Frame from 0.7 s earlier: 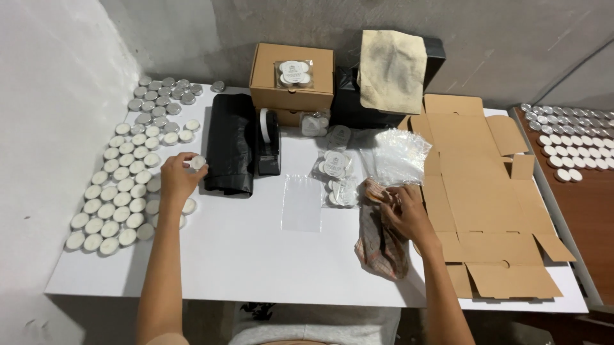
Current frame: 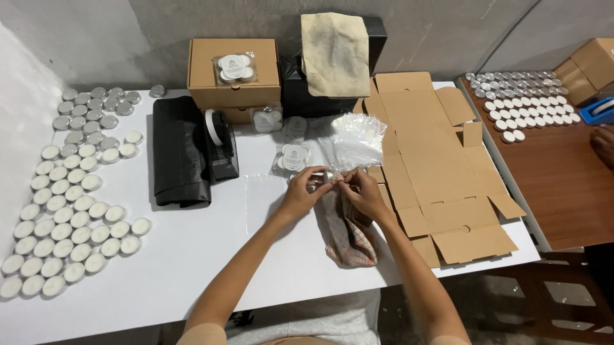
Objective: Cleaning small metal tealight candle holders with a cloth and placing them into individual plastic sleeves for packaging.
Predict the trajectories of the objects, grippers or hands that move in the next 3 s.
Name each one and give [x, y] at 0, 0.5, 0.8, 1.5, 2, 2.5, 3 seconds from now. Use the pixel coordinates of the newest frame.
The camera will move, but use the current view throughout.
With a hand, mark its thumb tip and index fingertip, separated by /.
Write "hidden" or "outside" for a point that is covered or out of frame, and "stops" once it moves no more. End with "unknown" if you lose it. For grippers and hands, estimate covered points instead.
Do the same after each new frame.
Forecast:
tealight candle in metal cup: [328, 177] [326, 183] [288, 164] [282, 166] [316, 178] stops
brown patterned cleaning cloth: [346, 228] [346, 232] [348, 231] [346, 233] [340, 228] [333, 233] [332, 234]
left hand: [332, 186]/[328, 170] [330, 190]/[326, 175] [297, 168]/[285, 155] [292, 167]/[281, 155] [319, 186]/[315, 168] [317, 185]/[316, 174] [311, 188]/[316, 174]
right hand: [340, 184]/[347, 182] [335, 191]/[333, 170] [344, 185]/[339, 175] [318, 186]/[319, 166] [328, 182]/[322, 172] [324, 184]/[318, 180] [327, 185]/[321, 182]

